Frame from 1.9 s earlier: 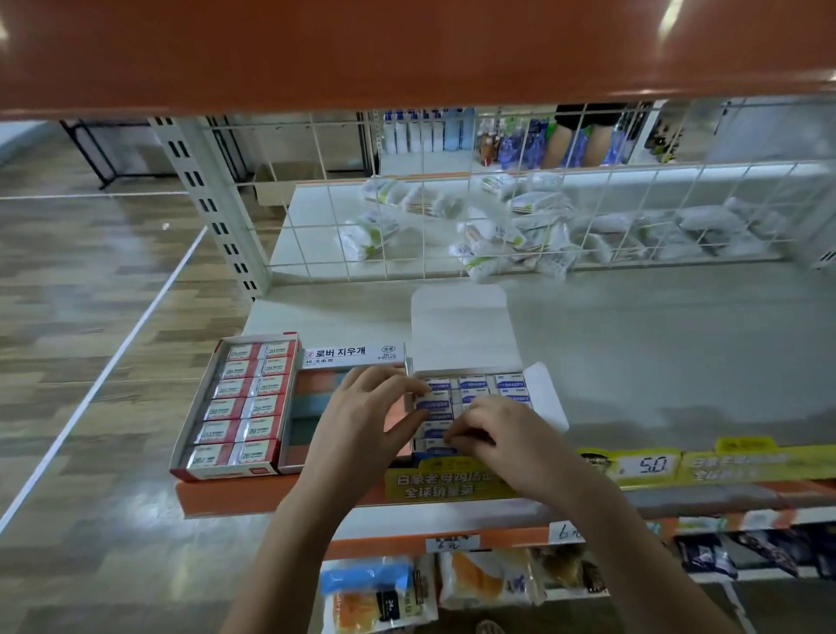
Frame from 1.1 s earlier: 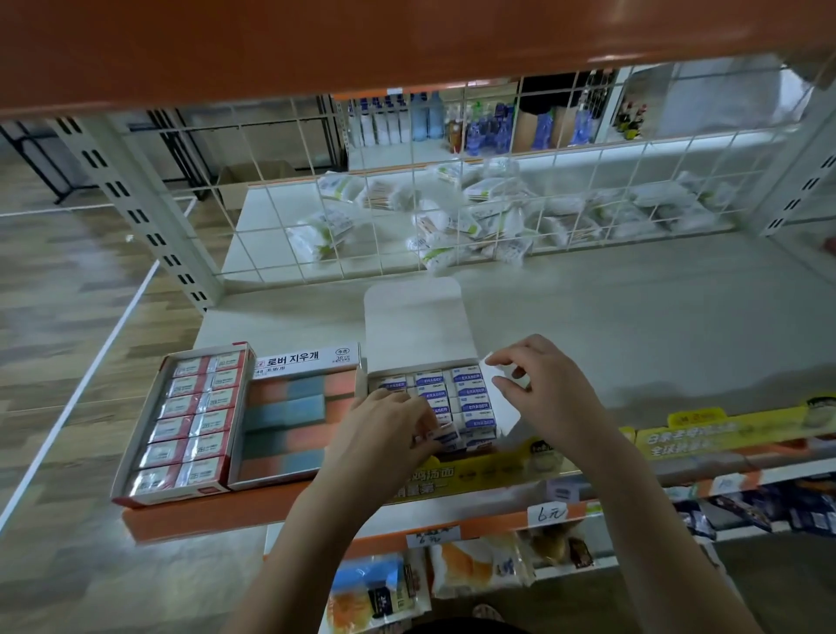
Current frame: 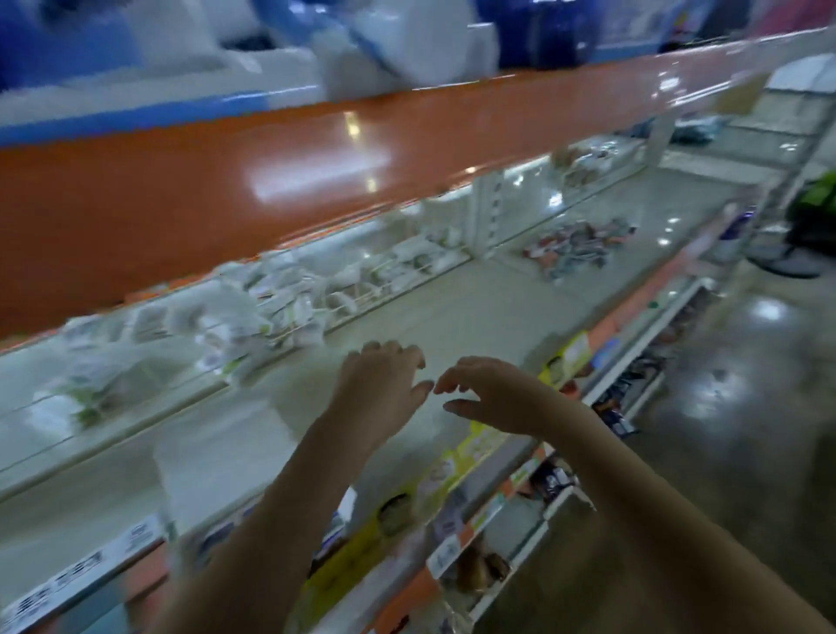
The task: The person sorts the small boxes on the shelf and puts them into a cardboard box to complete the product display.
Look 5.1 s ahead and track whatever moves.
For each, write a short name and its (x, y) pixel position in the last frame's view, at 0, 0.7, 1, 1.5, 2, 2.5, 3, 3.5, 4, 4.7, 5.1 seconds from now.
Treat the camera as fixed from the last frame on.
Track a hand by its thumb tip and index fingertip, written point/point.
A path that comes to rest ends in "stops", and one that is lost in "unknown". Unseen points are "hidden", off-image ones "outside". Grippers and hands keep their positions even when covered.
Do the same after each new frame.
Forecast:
light blue eraser: hidden (564, 271) (564, 271) (564, 271) (580, 279) (553, 291) (485, 464) outside outside outside outside
salmon pink eraser: hidden hidden hidden (615, 240) (607, 232) (579, 254) (521, 401) (329, 546) (60, 631) (135, 597) (142, 600)
left hand: (435, 373)/(426, 351) (603, 289)/(595, 278) (571, 265)/(568, 250) (590, 263)/(575, 252) (598, 276)/(589, 264) (556, 286)/(577, 284) (491, 473)/(524, 473) outside outside outside outside
right hand: (442, 399)/(433, 385) (651, 303)/(640, 296) (638, 262)/(628, 258) (617, 235)/(617, 243) (613, 232)/(603, 236) (589, 262)/(572, 258) (531, 417)/(507, 395) (335, 560)/(317, 531) outside/(35, 616) (136, 599)/(124, 574) (130, 602)/(128, 571)

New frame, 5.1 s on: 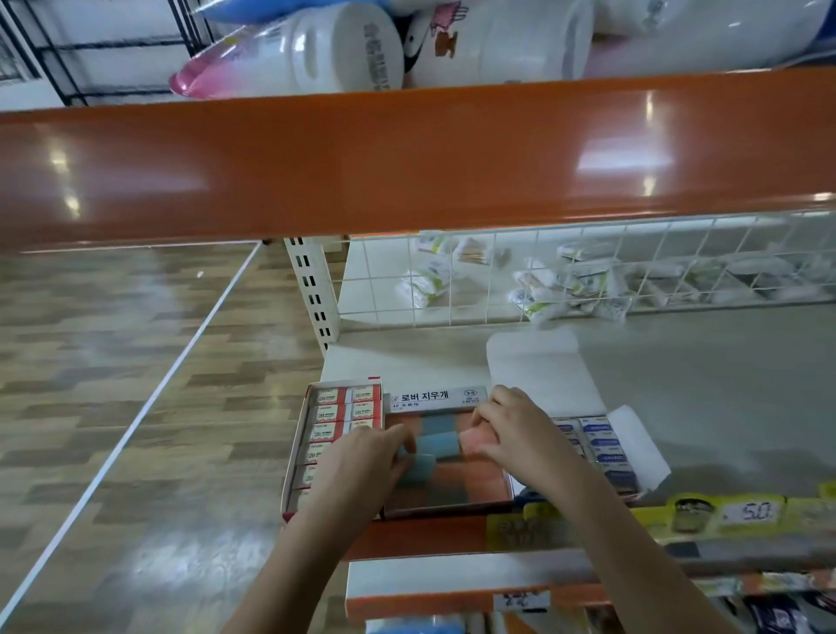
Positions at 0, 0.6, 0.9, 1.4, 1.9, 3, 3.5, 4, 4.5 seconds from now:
left hand: (419, 443)/(418, 432) (443, 466)/(447, 439) (429, 465)/(434, 442) (525, 369)/(525, 348) outside outside outside outside outside
right hand: (464, 437)/(464, 416) (461, 443)/(460, 429) (461, 442)/(459, 430) (539, 375)/(535, 351) outside outside outside outside outside

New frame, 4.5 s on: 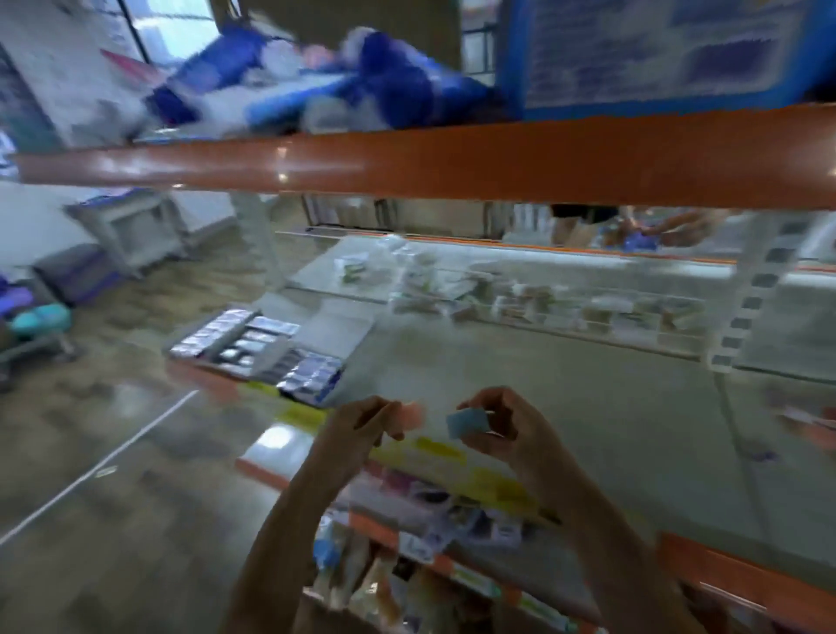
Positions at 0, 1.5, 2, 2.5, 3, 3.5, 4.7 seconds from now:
salmon pink eraser: (408, 417) (223, 320) (224, 322) (218, 323) (245, 332) hidden hidden
light blue eraser: (466, 422) (233, 346) (236, 352) (228, 351) (226, 350) hidden hidden
left hand: (393, 405)/(402, 427) (220, 315)/(218, 317) (217, 316)/(229, 318) (218, 317)/(217, 320) (238, 332)/(247, 330) (259, 349)/(270, 348) (397, 400)/(419, 388)
right hand: (465, 444)/(474, 413) (237, 350)/(240, 338) (241, 355)/(246, 344) (232, 352)/(238, 346) (267, 345)/(276, 332) (275, 349)/(284, 336) (419, 414)/(445, 395)

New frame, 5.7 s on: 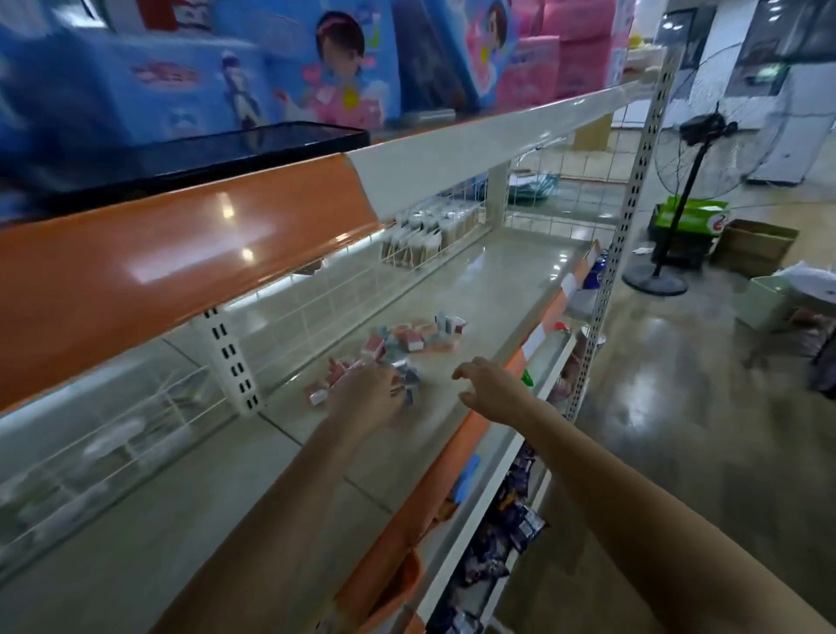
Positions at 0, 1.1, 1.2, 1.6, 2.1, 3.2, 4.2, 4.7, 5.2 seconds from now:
red-and-white sleeved eraser: hidden (435, 311) (428, 316) (332, 463) hidden hidden hidden hidden hidden
salmon pink eraser: hidden (439, 342) (429, 342) (345, 453) outside hidden hidden hidden hidden
left hand: (401, 385)/(397, 378) (407, 331)/(405, 331) (390, 344)/(398, 341) (268, 509)/(280, 498) unknown
right hand: (459, 392)/(453, 371) (448, 341)/(437, 333) (440, 341)/(429, 342) (351, 440)/(355, 454) outside unknown

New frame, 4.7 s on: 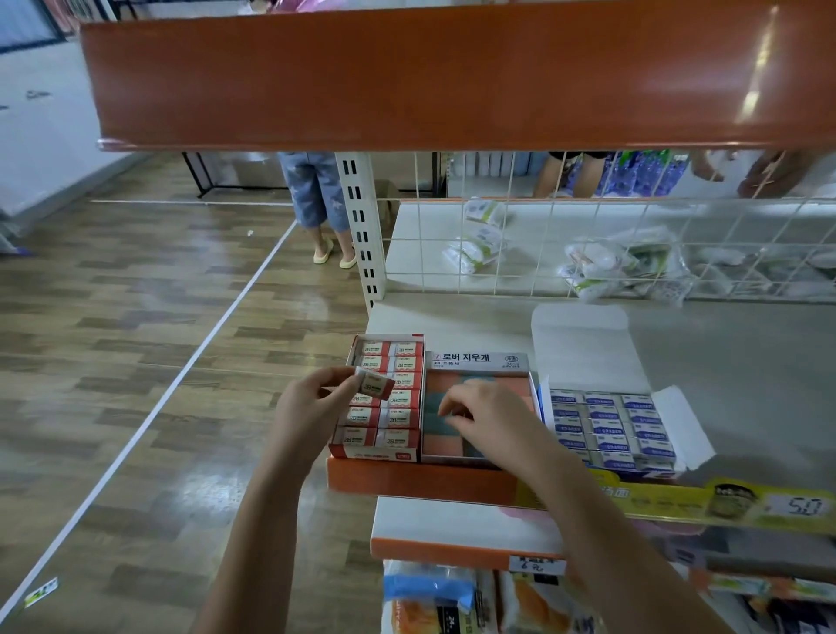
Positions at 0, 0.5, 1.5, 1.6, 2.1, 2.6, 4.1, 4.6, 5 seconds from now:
red-and-white sleeved eraser: (374, 384) (404, 343) stops
left hand: (358, 371)/(362, 368) (391, 333)/(394, 348) (580, 322)/(573, 296) (648, 340)/(642, 310) outside outside outside outside outside
right hand: (443, 411)/(435, 409) (428, 349)/(428, 342) (587, 327)/(587, 299) (665, 340)/(668, 305) outside outside outside outside outside

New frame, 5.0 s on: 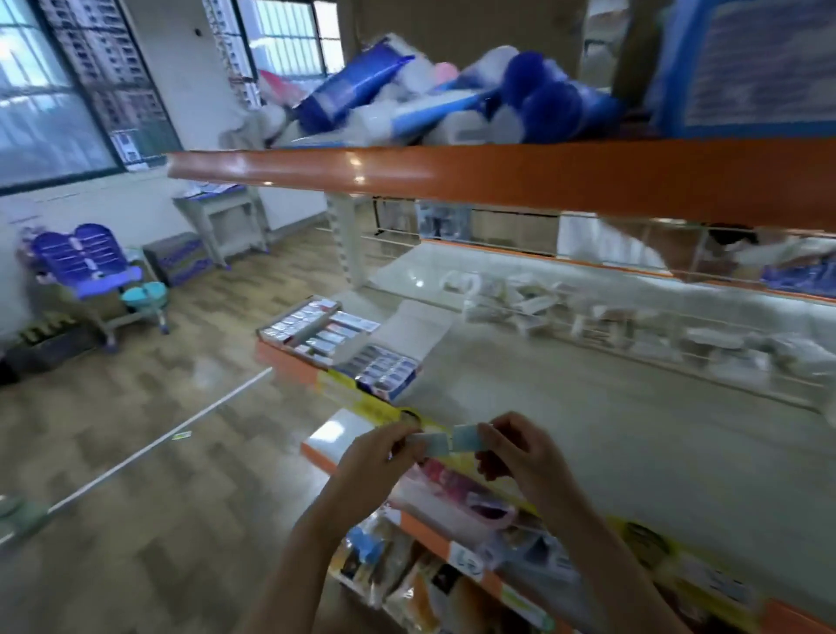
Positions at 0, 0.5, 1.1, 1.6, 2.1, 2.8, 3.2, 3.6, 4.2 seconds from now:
light blue eraser: (430, 443) (309, 362) (300, 319) (310, 319) (314, 321) (331, 352) (329, 356) stops
light blue eraser: (468, 438) (335, 345) (319, 327) (311, 346) (313, 353) hidden hidden hidden hidden
left hand: (423, 441)/(432, 442) (303, 360)/(307, 357) (301, 320)/(295, 317) (307, 316)/(313, 318) (310, 317)/(320, 318) (331, 344)/(339, 347) (332, 350)/(341, 348) stops
right hand: (477, 429)/(482, 439) (343, 337)/(345, 343) (319, 320)/(325, 323) (317, 339)/(319, 336) (321, 340)/(329, 337) (356, 342)/(367, 332) stops

